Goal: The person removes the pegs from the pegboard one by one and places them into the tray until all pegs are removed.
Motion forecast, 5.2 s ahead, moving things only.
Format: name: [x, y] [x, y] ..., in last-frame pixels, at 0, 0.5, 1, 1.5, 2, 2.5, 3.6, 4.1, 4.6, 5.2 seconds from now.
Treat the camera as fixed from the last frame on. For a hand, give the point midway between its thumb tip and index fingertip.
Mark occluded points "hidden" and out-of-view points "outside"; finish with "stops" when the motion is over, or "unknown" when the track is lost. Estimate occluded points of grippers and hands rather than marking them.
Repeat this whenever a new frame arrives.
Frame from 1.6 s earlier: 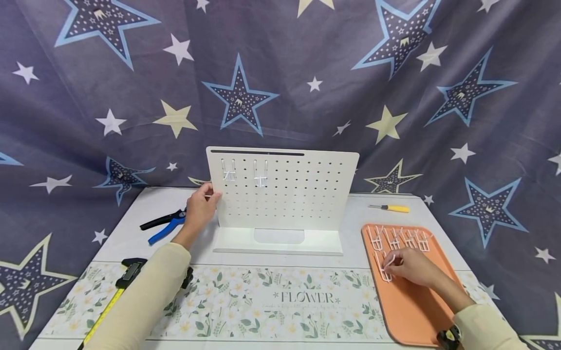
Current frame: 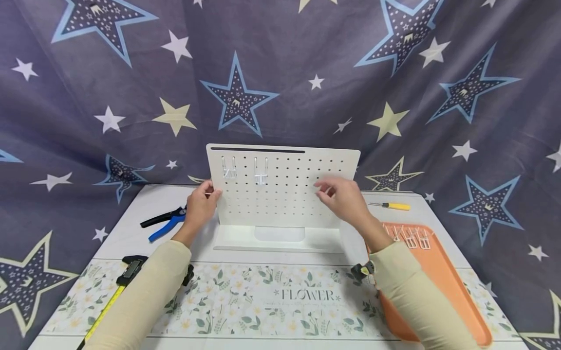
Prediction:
white wire peg hook: [261, 173] [261, 173] [260, 172] [260, 172] [259, 172] [280, 178] [343, 202] [385, 212] [405, 239] [403, 264]
right hand: [311, 189] [269, 179] [257, 177] [256, 175] [256, 175] [275, 181] [341, 204] [382, 215] [400, 239] [397, 263]

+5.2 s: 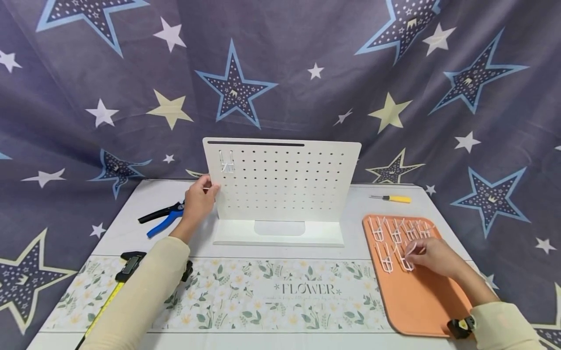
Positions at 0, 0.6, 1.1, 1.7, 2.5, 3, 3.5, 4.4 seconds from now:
right hand: [398, 257] [397, 260] [407, 241] [385, 210] [306, 181] [254, 172] [222, 166] [220, 163]

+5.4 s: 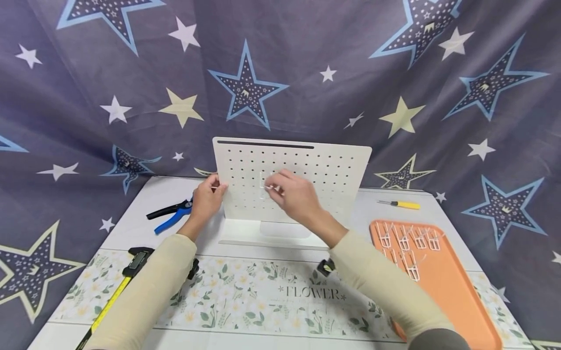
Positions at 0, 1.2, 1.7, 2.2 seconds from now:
white wire peg hook: [266, 186] [380, 208] [421, 224] [436, 249]
right hand: [262, 186] [377, 208] [419, 223] [428, 249]

